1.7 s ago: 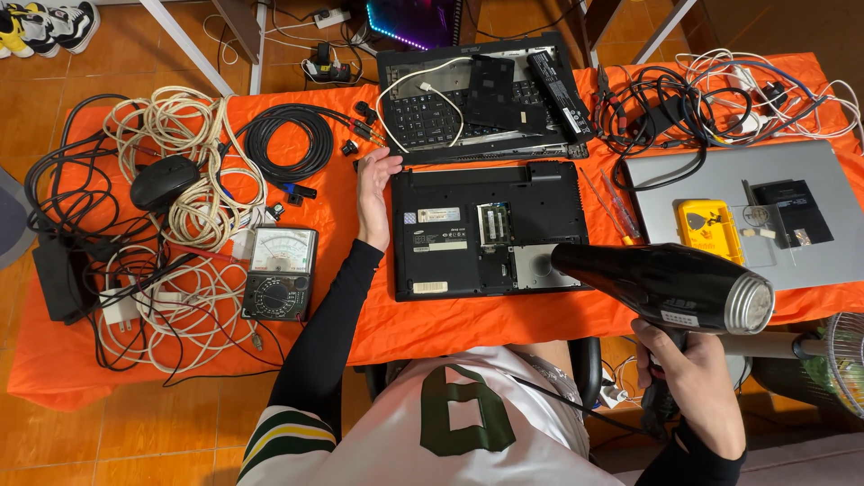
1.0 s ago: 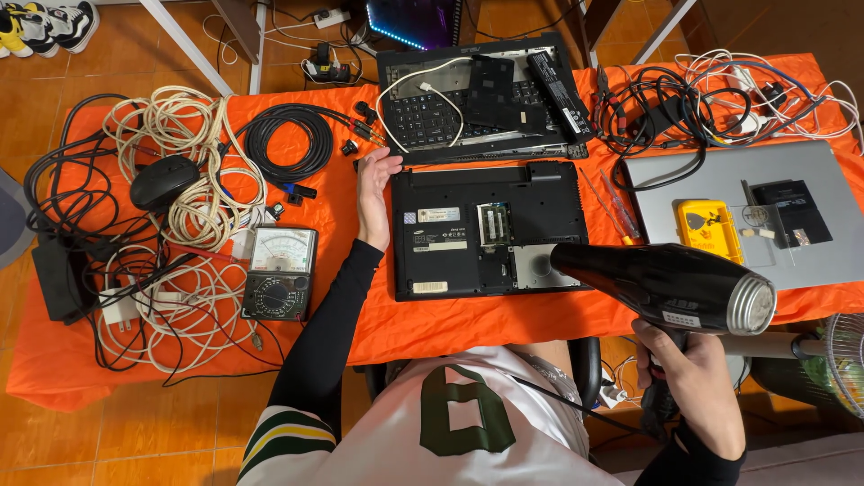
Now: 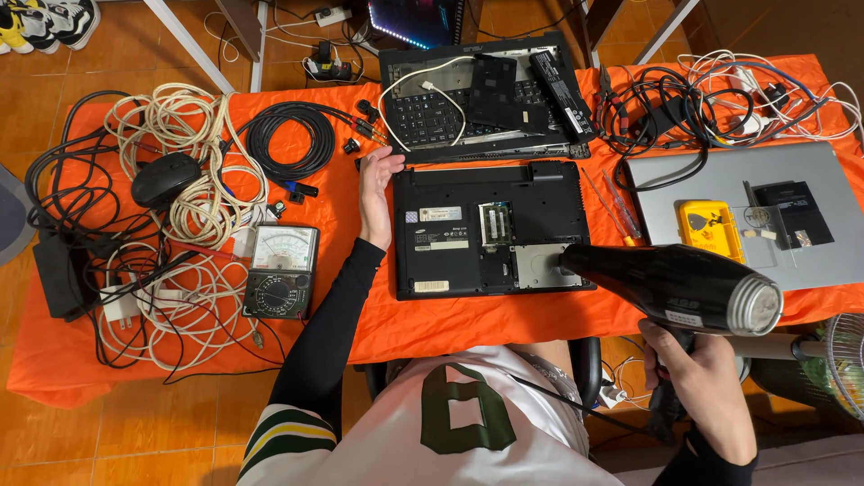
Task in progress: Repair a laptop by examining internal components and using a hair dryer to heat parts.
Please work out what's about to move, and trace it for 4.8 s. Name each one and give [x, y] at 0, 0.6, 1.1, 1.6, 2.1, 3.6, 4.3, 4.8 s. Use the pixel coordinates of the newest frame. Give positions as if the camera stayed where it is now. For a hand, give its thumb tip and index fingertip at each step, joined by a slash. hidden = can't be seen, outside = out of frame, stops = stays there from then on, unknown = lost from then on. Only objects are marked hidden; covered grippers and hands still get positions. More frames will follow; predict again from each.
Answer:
black hair dryer: [680, 289] [676, 291] [674, 290] [670, 292] [656, 289] [611, 267] [592, 260] [587, 258]
right hand: [647, 328]/[646, 341] [650, 331]/[650, 345] [647, 331]/[645, 341] [642, 334]/[641, 344] [630, 332]/[626, 337] [588, 308]/[586, 309] [575, 304]/[571, 303] [570, 299]/[568, 305]

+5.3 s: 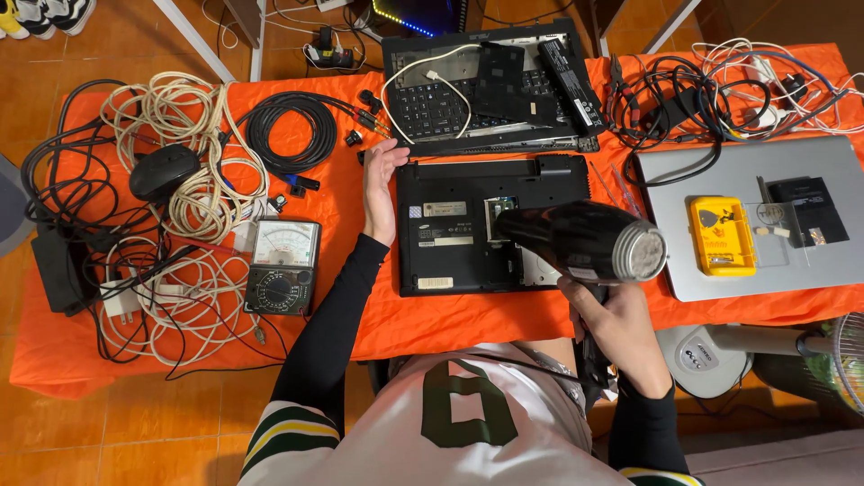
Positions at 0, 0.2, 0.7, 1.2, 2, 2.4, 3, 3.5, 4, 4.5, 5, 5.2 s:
black hair dryer: [586, 242] [579, 225] [564, 213] [552, 208] [468, 181] [480, 269] [595, 305] [663, 286] [683, 283] [692, 285] stops
right hand: [563, 284]/[565, 298] [559, 270]/[562, 280] [548, 256]/[557, 282] [535, 252]/[538, 271] [462, 225]/[462, 226] [486, 318]/[478, 307] [576, 352]/[585, 373] [636, 333]/[640, 350] [655, 325]/[657, 346] stops

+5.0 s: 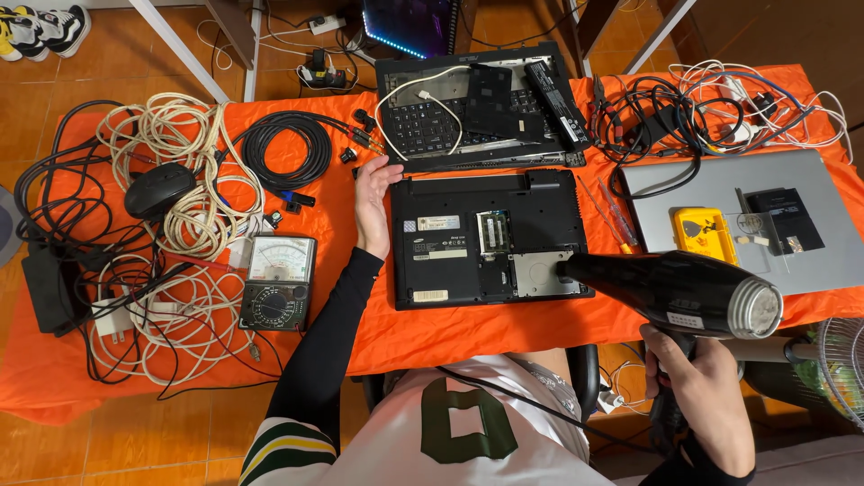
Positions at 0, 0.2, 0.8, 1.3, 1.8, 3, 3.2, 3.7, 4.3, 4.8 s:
black hair dryer: [680, 292] [681, 291] [679, 289] [681, 290] [681, 288] [639, 259] [631, 255] [644, 256] [621, 240] [587, 232]
right hand: [650, 332]/[651, 348] [649, 331]/[649, 350] [650, 330]/[648, 349] [650, 329]/[646, 342] [650, 329]/[647, 340] [615, 304]/[618, 322] [607, 299]/[610, 317] [617, 295]/[622, 322] [597, 286]/[595, 300] [572, 270]/[573, 294]

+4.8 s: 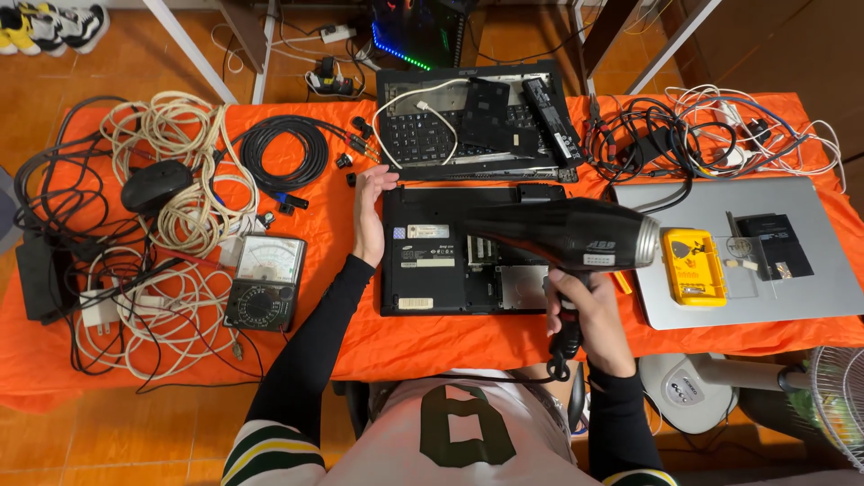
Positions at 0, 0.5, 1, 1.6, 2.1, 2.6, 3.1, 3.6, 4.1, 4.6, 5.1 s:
black hair dryer: [572, 236] [549, 229] stops
right hand: [557, 274]/[557, 297] [536, 263]/[534, 293] [538, 260]/[536, 286] [537, 261]/[537, 292] stops

